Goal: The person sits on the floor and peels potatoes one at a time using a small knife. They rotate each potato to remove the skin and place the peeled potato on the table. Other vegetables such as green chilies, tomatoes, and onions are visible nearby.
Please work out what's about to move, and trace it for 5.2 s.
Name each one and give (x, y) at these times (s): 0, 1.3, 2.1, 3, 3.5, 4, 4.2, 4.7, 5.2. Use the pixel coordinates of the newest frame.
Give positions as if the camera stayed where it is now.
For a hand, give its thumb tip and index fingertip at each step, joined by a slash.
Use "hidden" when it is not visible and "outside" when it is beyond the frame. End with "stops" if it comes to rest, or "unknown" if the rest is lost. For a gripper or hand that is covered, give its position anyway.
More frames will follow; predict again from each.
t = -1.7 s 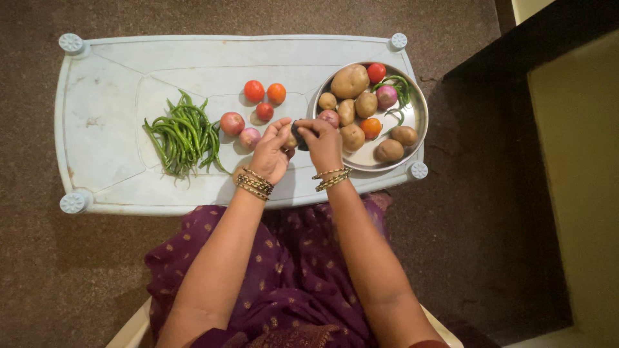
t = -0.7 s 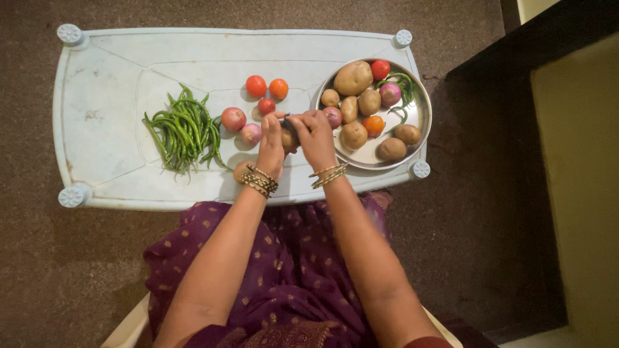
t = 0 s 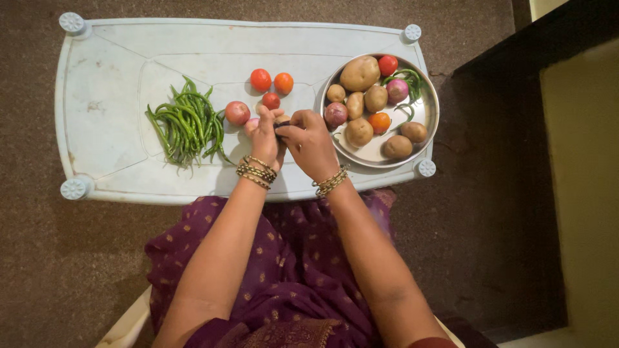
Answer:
small brown potato: (280, 129) (277, 123) (288, 133) (293, 130) (281, 131) (293, 128) (284, 129) (287, 132) (287, 134)
small black peeling knife: (281, 126) (280, 122) (297, 126) (303, 125) (282, 125) (304, 125) (291, 122) stops
left hand: (260, 107)/(282, 112) (261, 108)/(274, 109) (285, 118)/(281, 111) (285, 120)/(290, 115) (264, 110)/(289, 113) (282, 117)/(285, 116) (273, 114)/(280, 112) (265, 113)/(287, 115) (279, 115)/(284, 114)
right hand: (287, 138)/(280, 131) (279, 137)/(274, 132) (297, 120)/(297, 115) (306, 118)/(304, 113) (285, 131)/(282, 126) (308, 116)/(305, 114) (292, 126)/(292, 118) (297, 120)/(295, 115) (294, 127)/(294, 121)

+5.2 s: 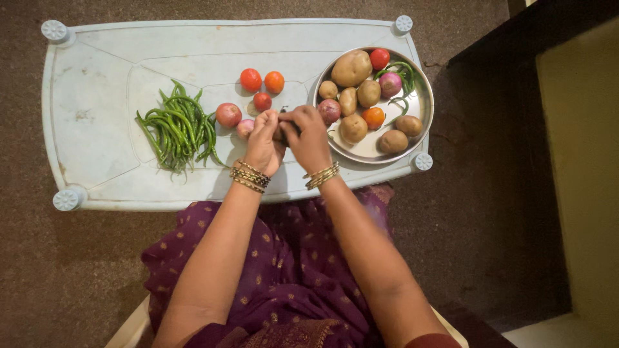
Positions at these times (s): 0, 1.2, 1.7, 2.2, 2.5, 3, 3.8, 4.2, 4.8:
small black peeling knife: (283, 123) (276, 123) (298, 119) (271, 133) (277, 126) (288, 123) (287, 126) (290, 127) (273, 133)
right hand: (285, 124)/(285, 118) (278, 132)/(278, 126) (302, 121)/(301, 113) (278, 135)/(271, 128) (285, 129)/(279, 120) (292, 123)/(290, 117) (289, 121)/(287, 117) (293, 119)/(292, 114) (275, 134)/(272, 128)

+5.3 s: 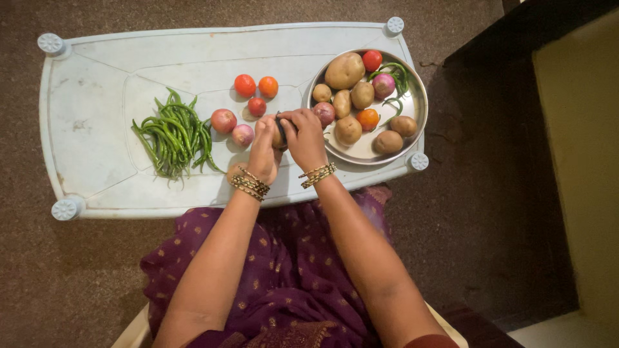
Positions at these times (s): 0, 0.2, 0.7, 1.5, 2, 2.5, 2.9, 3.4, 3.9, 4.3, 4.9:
small brown potato: (277, 136) (277, 134) (273, 136) (279, 131) (275, 133) (273, 133) (270, 133) (260, 131) (282, 136) (281, 138) (269, 132)
small black peeling knife: (281, 130) (284, 129) (279, 126) (287, 126) (279, 127) (267, 136) (281, 129) (259, 140) (287, 125) (284, 129) (268, 134)
left hand: (267, 121)/(276, 118) (270, 122)/(273, 115) (266, 122)/(268, 114) (275, 125)/(277, 116) (268, 121)/(275, 115) (249, 116)/(274, 119) (255, 116)/(269, 121) (246, 119)/(257, 118) (278, 125)/(285, 118) (276, 125)/(283, 116) (256, 119)/(272, 117)
right hand: (284, 120)/(282, 117) (287, 120)/(286, 116) (280, 126)/(282, 121) (291, 117)/(289, 115) (282, 122)/(281, 117) (269, 133)/(266, 127) (285, 121)/(282, 120) (263, 144)/(261, 136) (288, 120)/(286, 116) (285, 122)/(283, 116) (272, 133)/(268, 126)

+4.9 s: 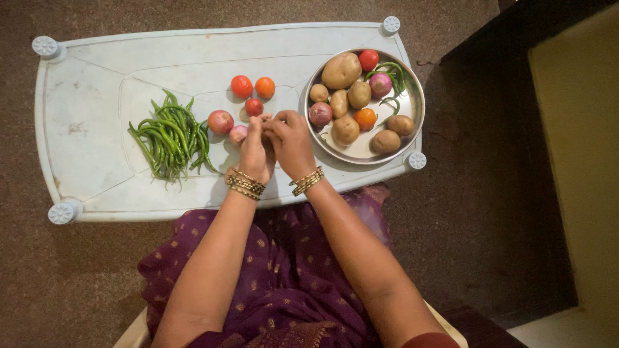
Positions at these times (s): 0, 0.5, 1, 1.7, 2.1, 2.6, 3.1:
small brown potato: (267, 132) (280, 132) (261, 127) (282, 134) (258, 128) (284, 134) (262, 129)
small black peeling knife: (266, 134) (289, 126) (263, 132) (291, 120) (258, 137) (287, 120) (261, 136)
left hand: (253, 120)/(270, 117) (274, 126)/(274, 115) (248, 118)/(256, 112) (279, 129)/(281, 118) (238, 115)/(258, 111) (275, 127)/(279, 115) (250, 120)/(259, 115)
right hand: (270, 133)/(265, 126) (290, 117)/(289, 117) (268, 138)/(268, 130) (293, 120)/(292, 114) (261, 145)/(254, 136) (290, 117)/(286, 115) (264, 136)/(261, 129)

